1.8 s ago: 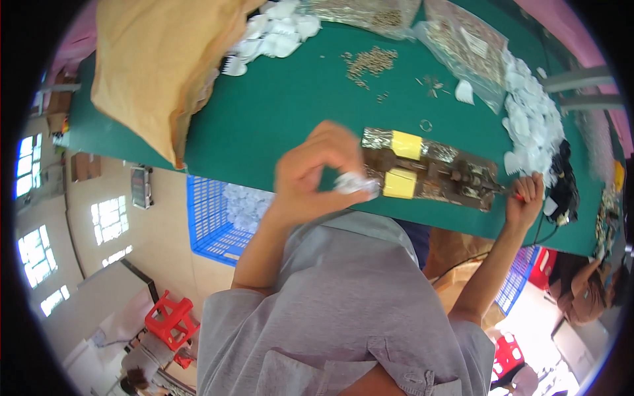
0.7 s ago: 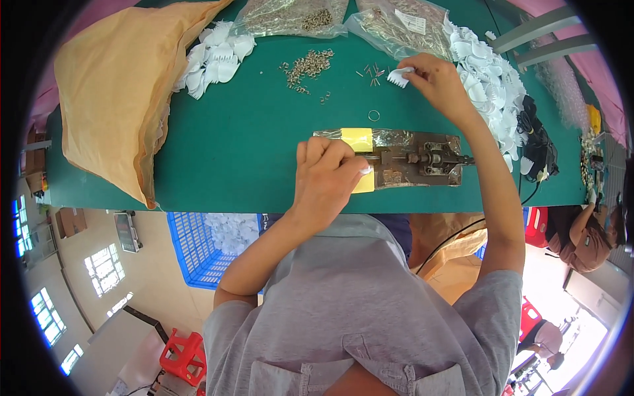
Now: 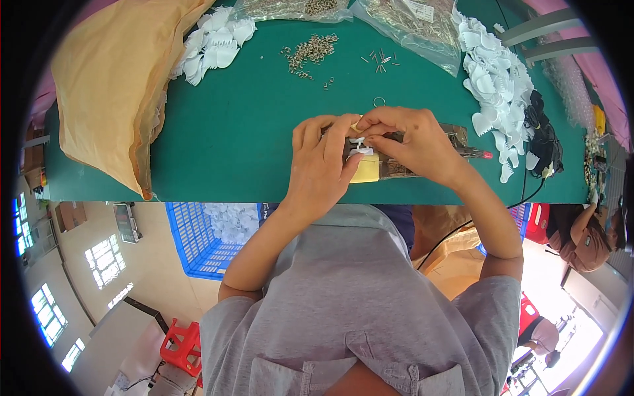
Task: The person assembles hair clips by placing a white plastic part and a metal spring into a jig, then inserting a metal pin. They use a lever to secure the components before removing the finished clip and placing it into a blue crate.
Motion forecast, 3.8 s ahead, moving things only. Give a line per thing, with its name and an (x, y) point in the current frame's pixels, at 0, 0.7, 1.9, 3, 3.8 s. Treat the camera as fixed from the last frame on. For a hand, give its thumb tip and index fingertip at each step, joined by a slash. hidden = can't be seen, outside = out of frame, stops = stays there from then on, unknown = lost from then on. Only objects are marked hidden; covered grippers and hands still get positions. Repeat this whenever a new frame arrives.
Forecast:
white plastic clip half: (358, 140) (358, 139) (345, 141) stops
thin metal pin: hidden (397, 69) (377, 146) stops
small metal spring: hidden hidden hidden (346, 87) (366, 143)
left hand: (353, 155)/(353, 117) (359, 157)/(356, 120) (362, 157)/(359, 116) (364, 158)/(360, 133) (368, 160)/(356, 140)
right hand: (372, 145)/(364, 127) (400, 73)/(401, 70) (386, 150)/(385, 143) (354, 83)/(353, 82) (375, 147)/(375, 144)

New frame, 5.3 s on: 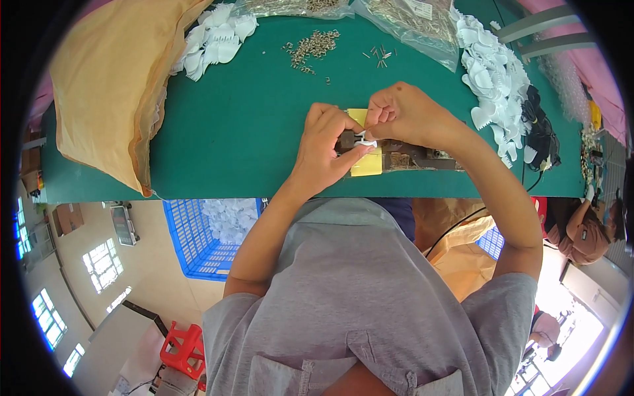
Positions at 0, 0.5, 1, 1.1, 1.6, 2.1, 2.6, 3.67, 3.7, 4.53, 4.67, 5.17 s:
white plastic clip half: (368, 143) (367, 143) (366, 144) (366, 144) (364, 144) (361, 143) (273, 195) hidden hidden hidden hidden hidden
white plastic clip half: (362, 134) (361, 134) (365, 136) (365, 135) (364, 136) (361, 136) (272, 188) hidden hidden hidden hidden hidden
white plastic clip half: hidden hidden hidden hidden hidden hidden hidden (280, 125) (293, 136) (370, 149) (356, 149) (367, 150)
white plastic clip half: hidden hidden hidden hidden hidden hidden hidden hidden hidden (493, 76) (401, 97) (370, 126)
left hand: (368, 146)/(356, 132) (369, 147)/(357, 134) (369, 150)/(365, 136) (370, 148)/(363, 135) (369, 146)/(362, 136) (366, 147)/(361, 138) (284, 204)/(270, 183) (270, 126)/(266, 104) (289, 135)/(281, 108) (358, 155)/(363, 151) (361, 154)/(360, 141) (359, 151)/(363, 147)
right hand: (371, 139)/(374, 134) (369, 136)/(370, 124) (393, 125)/(392, 125) (397, 124)/(394, 123) (417, 117)/(417, 112) (495, 115)/(475, 118) (511, 131)/(504, 132) (475, 79)/(481, 70) (472, 77)/(479, 68) (487, 77)/(486, 72) (421, 95)/(418, 89) (374, 123)/(372, 118)

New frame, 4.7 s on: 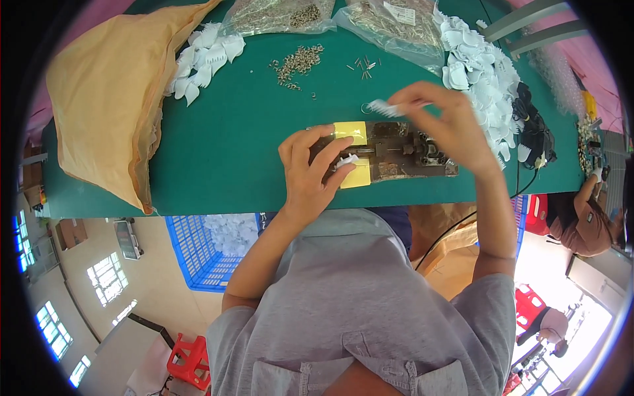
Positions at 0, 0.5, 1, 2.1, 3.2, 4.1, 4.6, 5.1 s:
white plastic clip half: (387, 108) (359, 138) hidden (354, 146) stops
left hand: (351, 166)/(349, 153) (349, 163)/(352, 159) (347, 159)/(352, 137) (348, 162)/(350, 132) (352, 164)/(348, 147) stops
right hand: (406, 105)/(404, 99) (362, 135)/(361, 130) (357, 145)/(356, 138) (367, 166)/(362, 153) (387, 91)/(385, 85) (373, 152)/(371, 145) (365, 117)/(361, 107) (334, 103)/(334, 99)

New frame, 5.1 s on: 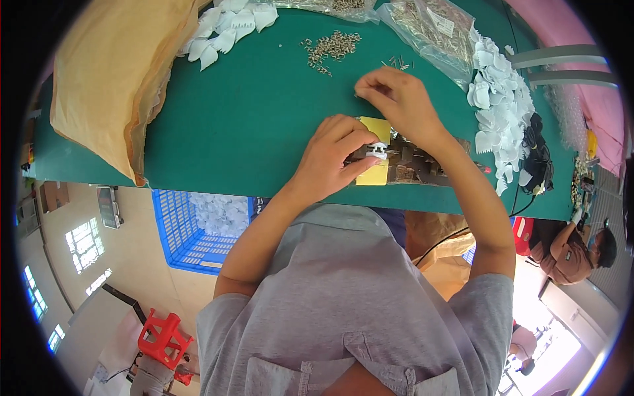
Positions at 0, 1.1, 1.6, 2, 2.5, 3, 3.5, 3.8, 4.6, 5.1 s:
red-handled jig lever: (485, 169) (485, 169) (482, 168) (507, 175) (489, 170) stops
white plastic clip half: (376, 154) (377, 154) (377, 152) (373, 150) (360, 155) hidden hidden hidden hidden hidden
white plastic clip half: (378, 146) (373, 143) (377, 144) (374, 144) (361, 146) hidden hidden hidden hidden hidden
white plastic clip half: hidden hidden hidden hidden hidden (214, 48) (234, 58) (256, 129) (380, 166) (376, 156)
white plastic clip half: hidden hidden hidden hidden hidden hidden hidden hidden (509, 103) (374, 143)
small metal spring: (356, 94) (378, 146) (378, 149) (376, 148) hidden hidden hidden hidden hidden hidden
left hand: (375, 162)/(372, 142) (375, 161)/(370, 142) (378, 157)/(372, 145) (377, 156)/(370, 146) (360, 165)/(350, 149) (214, 61)/(201, 54) (234, 57)/(217, 45) (256, 133)/(259, 117) (364, 173)/(373, 166) (364, 158)/(375, 118)
right hand: (363, 96)/(363, 92) (385, 144)/(389, 139) (490, 164)/(483, 161) (513, 145)/(493, 154) (508, 156)/(497, 154) (506, 154)/(495, 153) (508, 157)/(498, 156) (499, 131)/(500, 127) (503, 97)/(504, 85) (390, 146)/(384, 133)

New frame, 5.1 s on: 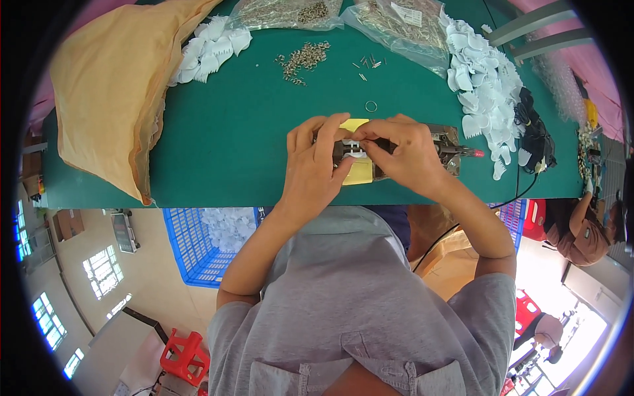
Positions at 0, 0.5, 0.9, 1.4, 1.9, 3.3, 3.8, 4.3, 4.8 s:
thin metal pin: hidden hidden (384, 61) (377, 105) (368, 147) hidden hidden hidden hidden
left hand: (346, 159)/(346, 118) (348, 159)/(348, 127) (352, 159)/(346, 129) (352, 159)/(347, 126) (351, 159)/(348, 122) (354, 159)/(351, 141) stops
right hand: (368, 142)/(360, 131) (396, 89)/(392, 82) (386, 63)/(386, 62) (385, 112)/(382, 101) (377, 149)/(370, 137) (374, 81)/(376, 76) (384, 91)/(380, 85) (382, 141)/(380, 134) (354, 86)/(353, 80)

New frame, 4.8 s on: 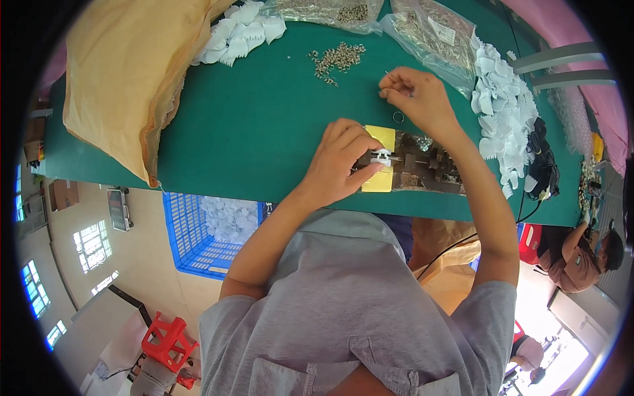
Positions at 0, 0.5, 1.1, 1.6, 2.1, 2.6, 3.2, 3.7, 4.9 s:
white plastic clip half: (380, 161) (384, 162) (381, 161) (380, 161) (380, 161) (376, 158) (374, 156) (261, 208) hidden
small metal spring: hidden (358, 89) (387, 152) (381, 153) (381, 154) (377, 154) (375, 153) hidden hidden
left hand: (378, 169)/(376, 150) (380, 170)/(379, 151) (377, 168)/(376, 149) (378, 168)/(376, 149) (378, 168)/(376, 149) (379, 162)/(374, 150) (379, 161)/(370, 151) (263, 180)/(259, 155) (363, 186)/(381, 176)
right hand: (384, 94)/(384, 88) (360, 93)/(362, 88) (394, 156)/(392, 150) (389, 156)/(389, 152) (384, 156)/(390, 151) (471, 143)/(468, 132) (527, 145)/(506, 148) (512, 157)/(507, 159) (482, 112)/(484, 95)

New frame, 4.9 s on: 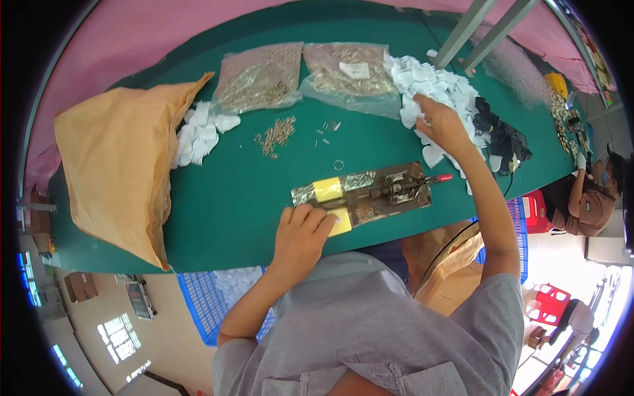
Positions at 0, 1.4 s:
left hand: (327, 231)/(338, 218) (330, 210)/(305, 169)
right hand: (420, 122)/(415, 105) (336, 184)/(342, 180)

